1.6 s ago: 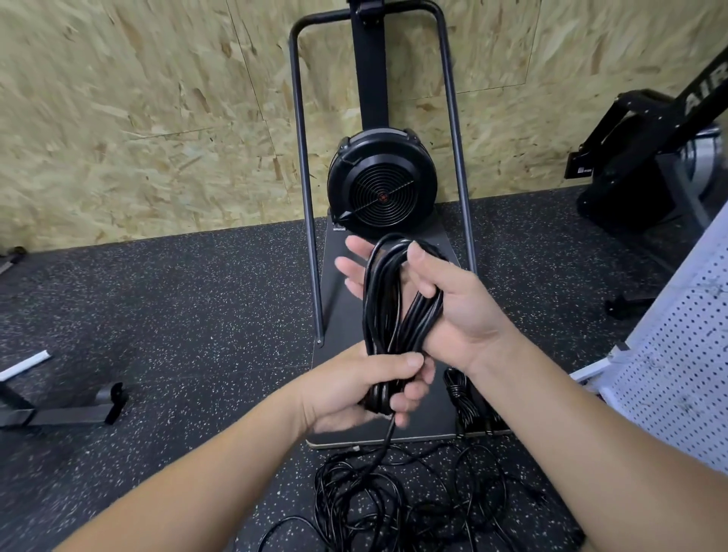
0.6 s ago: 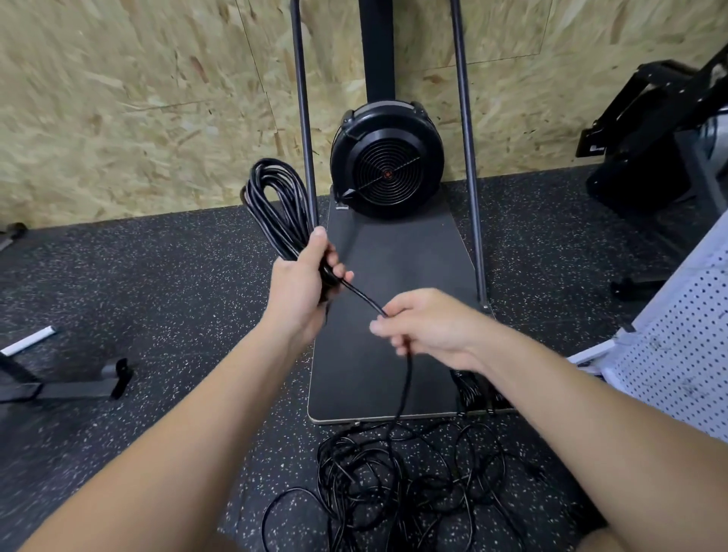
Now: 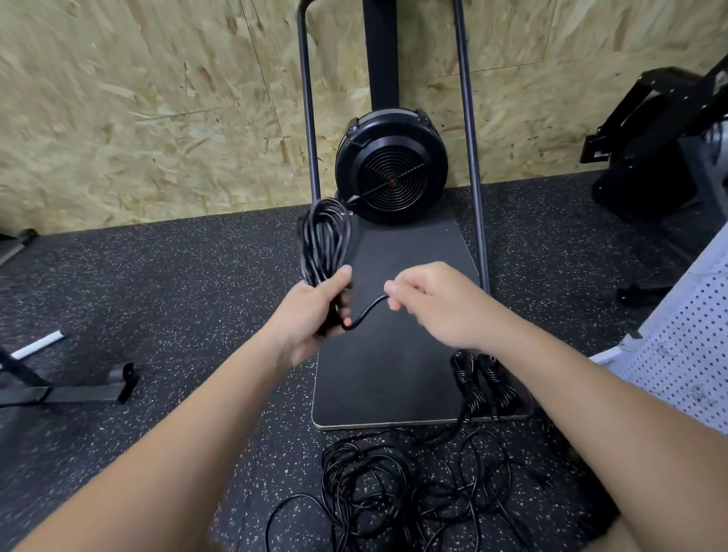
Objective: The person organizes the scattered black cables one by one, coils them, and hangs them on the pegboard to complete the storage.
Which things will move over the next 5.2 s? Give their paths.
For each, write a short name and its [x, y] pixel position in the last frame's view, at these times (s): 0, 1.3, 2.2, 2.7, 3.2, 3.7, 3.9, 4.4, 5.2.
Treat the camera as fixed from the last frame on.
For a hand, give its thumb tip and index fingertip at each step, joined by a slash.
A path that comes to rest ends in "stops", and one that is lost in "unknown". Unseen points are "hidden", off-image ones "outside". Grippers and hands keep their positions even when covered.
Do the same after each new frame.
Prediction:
coiled black power cable: [328, 264] [421, 348] [399, 344] [421, 359] [358, 282] [424, 368] [431, 379] [386, 292] [431, 361]
left hand: [353, 268]/[352, 288] [401, 387]/[367, 382] [374, 348]/[375, 327] [384, 353]/[385, 345] [346, 308]/[338, 304] [415, 385]/[398, 345] [422, 410]/[406, 355] [390, 325]/[367, 279] [426, 391]/[405, 360]
right hand: [390, 287]/[401, 317] [420, 322]/[428, 324] [382, 322]/[393, 332] [428, 319]/[435, 326] [389, 349]/[422, 358] [403, 321]/[420, 327] [419, 331]/[438, 339] [421, 319]/[438, 345] [412, 311]/[433, 320]

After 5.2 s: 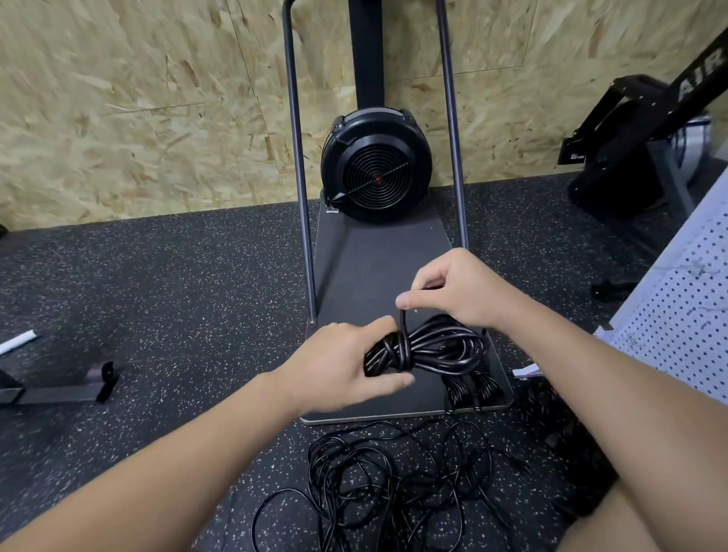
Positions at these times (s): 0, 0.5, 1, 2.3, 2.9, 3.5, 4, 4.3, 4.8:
coiled black power cable: [415, 349] [391, 302] [372, 297] [375, 277] [377, 320] [372, 321] [379, 313] [370, 315] [362, 309]
left hand: [411, 378]/[391, 349] [394, 330]/[377, 303] [367, 318]/[352, 296] [387, 301]/[369, 285] [368, 265]/[375, 287] [373, 288]/[374, 292] [383, 276]/[380, 278] [383, 293]/[374, 281] [371, 278]/[373, 281]
right hand: [397, 302]/[417, 311] [419, 308]/[435, 327] [384, 330]/[418, 341] [389, 295]/[382, 286] [378, 276]/[377, 301] [378, 279]/[385, 309] [389, 266]/[390, 290] [387, 271]/[381, 297] [388, 266]/[381, 280]

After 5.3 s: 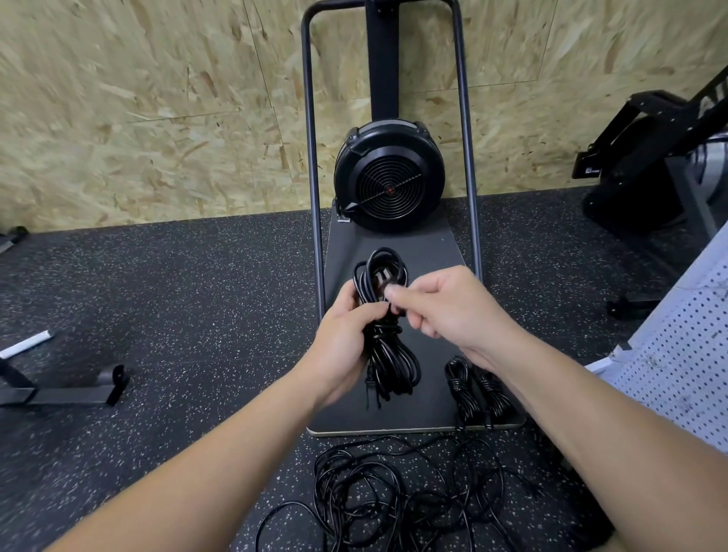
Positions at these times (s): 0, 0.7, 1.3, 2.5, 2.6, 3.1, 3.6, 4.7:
coiled black power cable: [386, 326] [400, 343] [406, 351] [407, 332] [409, 328] [411, 339] [395, 356] [409, 360]
left hand: [389, 312]/[388, 295] [405, 331]/[409, 299] [399, 334]/[406, 306] [402, 295]/[409, 304] [402, 294]/[412, 292] [401, 292]/[422, 299] [382, 284]/[415, 313] [434, 352]/[439, 329]
right hand: [391, 285]/[403, 315] [411, 312]/[422, 325] [416, 311]/[425, 318] [413, 271]/[398, 288] [416, 273]/[399, 286] [420, 285]/[421, 273] [390, 322]/[396, 310] [406, 305]/[409, 289]

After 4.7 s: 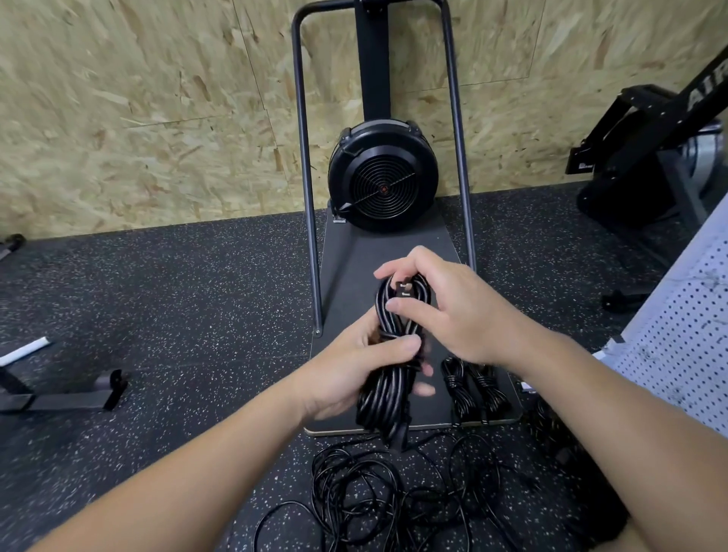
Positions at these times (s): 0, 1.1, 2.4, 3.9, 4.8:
coiled black power cable: [395, 355] [408, 293] [434, 374] [432, 401] [432, 401]
loose black power cable: [363, 494] [363, 494] [363, 494] [369, 505] [379, 347]
left hand: [420, 347]/[426, 324] [410, 297]/[419, 288] [407, 385]/[409, 375] [377, 444]/[378, 438] [397, 384]/[403, 371]
right hand: [392, 301]/[394, 285] [422, 295]/[405, 290] [427, 379]/[432, 371] [404, 447]/[387, 447] [408, 248]/[397, 251]

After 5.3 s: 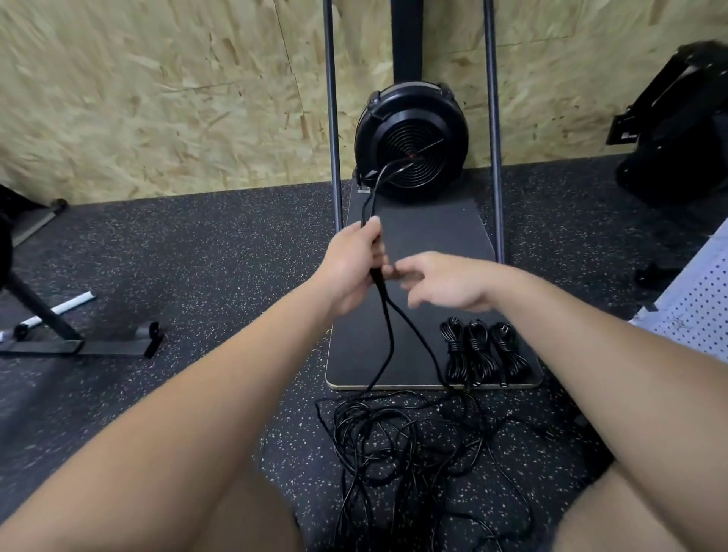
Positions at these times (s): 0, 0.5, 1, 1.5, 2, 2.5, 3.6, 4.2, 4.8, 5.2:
loose black power cable: [380, 279] [413, 275] [408, 278] [379, 287] [377, 283] [401, 281] [374, 288] [398, 283] [363, 292] [364, 304]
left hand: [380, 227]/[376, 239] [415, 264]/[419, 261] [415, 291]/[417, 296] [381, 243]/[399, 247] [372, 249]/[381, 234] [391, 349]/[409, 326] [367, 245]/[371, 245] [402, 320]/[398, 292] [365, 234]/[356, 260] [367, 241]/[353, 269]
right hand: [409, 304]/[389, 280] [404, 241]/[401, 246] [427, 207]/[421, 214] [377, 318]/[385, 316] [373, 297]/[373, 306] [412, 191]/[403, 203] [369, 312]/[372, 319] [394, 229]/[390, 245] [374, 316]/[366, 306] [356, 307]/[355, 312]

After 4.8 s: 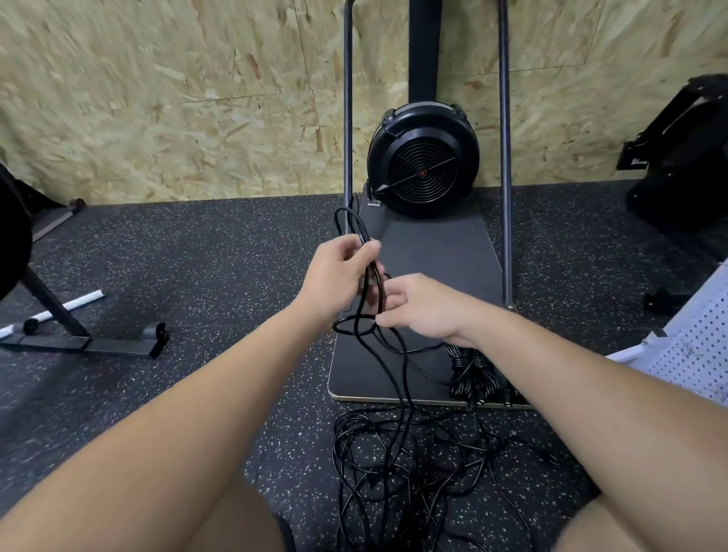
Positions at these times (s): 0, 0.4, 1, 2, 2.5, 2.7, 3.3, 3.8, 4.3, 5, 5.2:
loose black power cable: [372, 302] [373, 313] [398, 307] [382, 307] [409, 300] [418, 304] [391, 315] [386, 308] [410, 317] [380, 312] [381, 309]
left hand: [377, 244]/[366, 270] [379, 251]/[363, 279] [372, 298]/[386, 303] [379, 244]/[384, 259] [401, 253]/[412, 273] [425, 348]/[432, 332] [398, 287]/[399, 299] [378, 251]/[384, 260] [394, 351]/[391, 345] [384, 257]/[387, 260] [378, 257]/[374, 252]
right hand: [381, 326]/[374, 316] [364, 316]/[363, 321] [392, 281]/[393, 292] [395, 343]/[375, 321] [396, 267]/[401, 278] [406, 246]/[408, 256] [420, 264]/[418, 268] [389, 325]/[388, 332] [433, 215]/[418, 223] [384, 333]/[385, 330] [386, 311]/[393, 322]

